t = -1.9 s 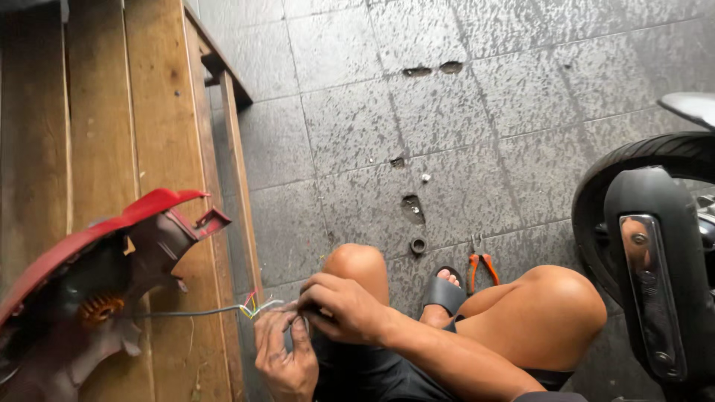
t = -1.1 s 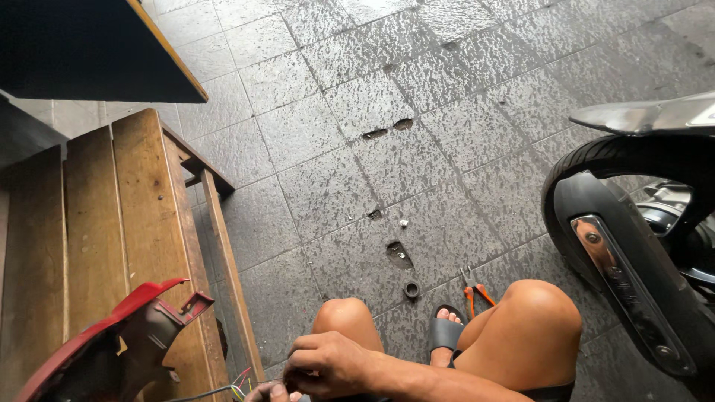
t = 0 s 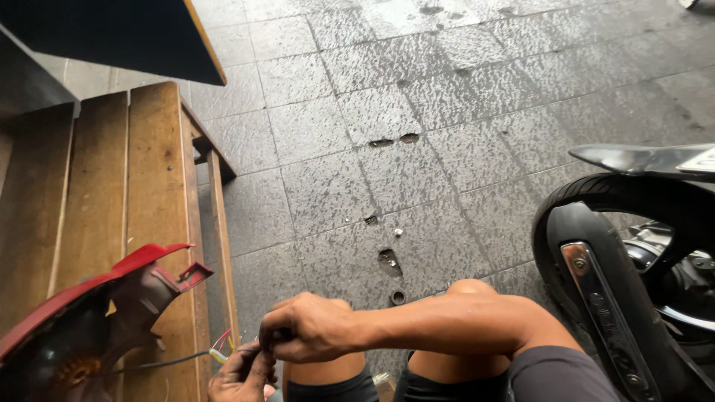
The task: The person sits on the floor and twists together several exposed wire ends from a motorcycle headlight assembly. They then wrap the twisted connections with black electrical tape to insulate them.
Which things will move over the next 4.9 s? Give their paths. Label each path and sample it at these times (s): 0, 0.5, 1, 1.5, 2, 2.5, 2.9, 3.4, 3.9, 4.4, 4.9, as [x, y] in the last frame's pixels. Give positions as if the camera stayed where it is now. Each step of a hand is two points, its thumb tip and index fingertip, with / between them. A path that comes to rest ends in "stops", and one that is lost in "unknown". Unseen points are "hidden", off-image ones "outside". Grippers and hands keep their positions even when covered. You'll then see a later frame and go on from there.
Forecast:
left hand: [266, 354]/[264, 346] [275, 341]/[272, 334] [271, 349]/[273, 343] [273, 346]/[272, 341] [271, 350]/[271, 344] [276, 351]/[276, 346] [274, 353]/[276, 347] [279, 356]/[277, 348] [273, 354]/[277, 348] [265, 343]/[267, 338] [261, 336]/[262, 330]
right hand: [274, 353]/[268, 347] [278, 328]/[273, 328] [271, 340]/[251, 333] [273, 338]/[262, 330] [285, 343]/[274, 325] [279, 344]/[279, 334] [276, 343]/[274, 323] [278, 343]/[286, 338] [277, 343]/[258, 333] [278, 330]/[265, 325] [286, 329]/[291, 329]

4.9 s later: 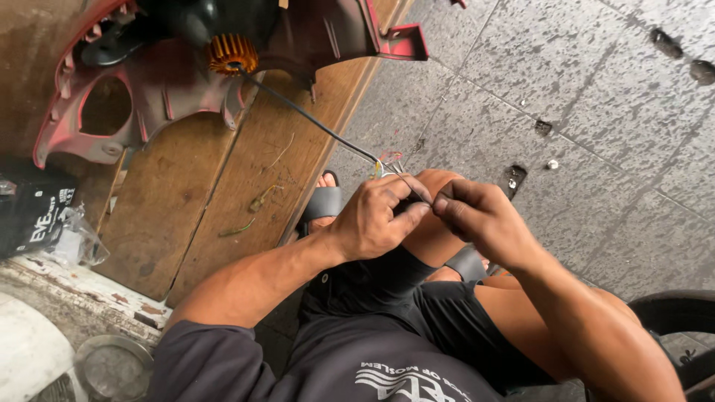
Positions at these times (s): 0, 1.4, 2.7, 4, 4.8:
grey headlight cable with coloured wire ends: [351, 146] [349, 143] [347, 145] [314, 164] [280, 152]
left hand: [424, 206]/[425, 198] [424, 207]/[431, 204] [412, 219]/[417, 216] [322, 253]/[318, 245] [273, 257]/[277, 252]
right hand: [436, 208]/[438, 210] [446, 214]/[448, 209] [447, 216]/[428, 191] [339, 249]/[331, 230] [303, 191]/[297, 174]

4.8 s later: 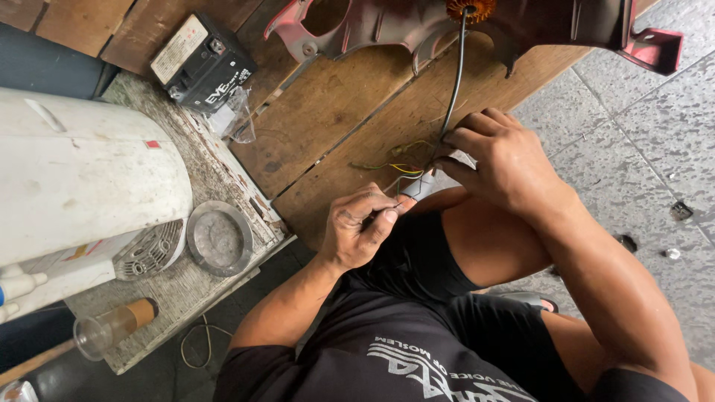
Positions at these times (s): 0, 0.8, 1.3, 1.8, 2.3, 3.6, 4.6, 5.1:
grey headlight cable with coloured wire ends: [450, 114] [439, 154] [436, 158] [447, 150] [444, 154] [460, 168] [441, 175] [470, 181]
short yellow-green wire with brass terminal: [404, 147] [404, 147] [404, 147] [404, 147] [404, 147] [404, 147] [450, 188] [472, 269]
left hand: [394, 209]/[398, 206] [388, 221]/[392, 221] [388, 213]/[394, 220] [397, 222]/[402, 230] [406, 241]/[404, 237] [428, 240]/[443, 228] [421, 235]/[425, 229] [472, 251]/[475, 244]
right hand: [447, 161]/[451, 142] [457, 185]/[449, 166] [415, 196]/[426, 163] [422, 172]/[418, 163] [451, 213]/[445, 206] [443, 248]/[447, 244] [458, 192]/[468, 186] [482, 280]/[488, 276]

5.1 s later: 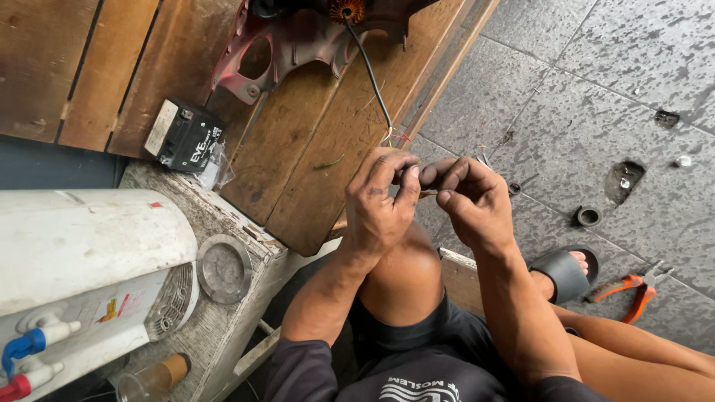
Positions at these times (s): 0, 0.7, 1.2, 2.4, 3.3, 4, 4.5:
grey headlight cable with coloured wire ends: [382, 107] [388, 105] [388, 105] [393, 101] [388, 95] [390, 100] [403, 97]
short yellow-green wire with brass terminal: [431, 192] [442, 169] [431, 166] [424, 158] [442, 145] [425, 160] [432, 189]
left hand: [414, 167]/[412, 159] [418, 165]/[419, 155] [420, 168]/[422, 157] [414, 152]/[414, 154] [428, 160]/[421, 154] [418, 157]/[417, 158] [420, 182]/[410, 165]
right hand: [440, 195]/[445, 191] [448, 173]/[450, 153] [435, 170]/[436, 154] [431, 162]/[437, 158] [458, 158]/[446, 153] [429, 168]/[434, 158] [419, 172]/[425, 160]

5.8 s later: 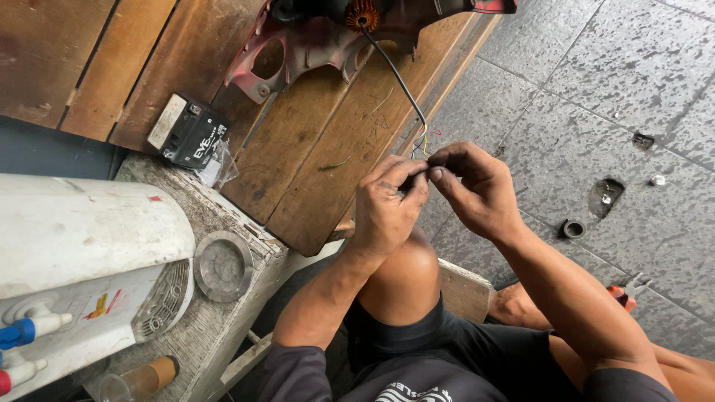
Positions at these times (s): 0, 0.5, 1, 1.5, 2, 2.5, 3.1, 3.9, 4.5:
left hand: [422, 175]/[424, 163] [423, 175]/[423, 164] [430, 179]/[439, 165] [435, 177]/[436, 175] [430, 176]/[433, 179] [432, 178]/[434, 176] [435, 182]/[434, 182] [430, 180]/[429, 179] [425, 176]/[426, 179]
right hand: [433, 173]/[431, 163] [436, 173]/[436, 167] [445, 181]/[445, 174] [448, 179]/[447, 178] [453, 184]/[447, 165] [443, 186]/[448, 173] [444, 182]/[445, 194] [444, 188]/[446, 179] [438, 186]/[443, 174]

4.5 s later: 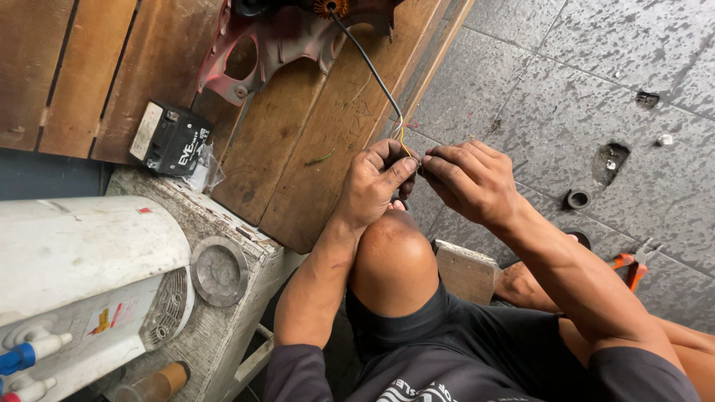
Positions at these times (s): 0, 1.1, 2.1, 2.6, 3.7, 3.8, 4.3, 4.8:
left hand: [411, 161]/[413, 164] [416, 166]/[418, 164] [414, 166]/[417, 164] [415, 169]/[418, 167] [409, 165]/[412, 166] [409, 166]/[412, 167] [409, 174]/[415, 168] [397, 171]/[405, 171]
right hand: [426, 170]/[429, 158] [422, 181]/[423, 168] [435, 169]/[429, 165] [425, 187]/[431, 172] [425, 177]/[426, 167] [426, 177]/[427, 167] [433, 169]/[434, 173] [425, 170]/[418, 149]

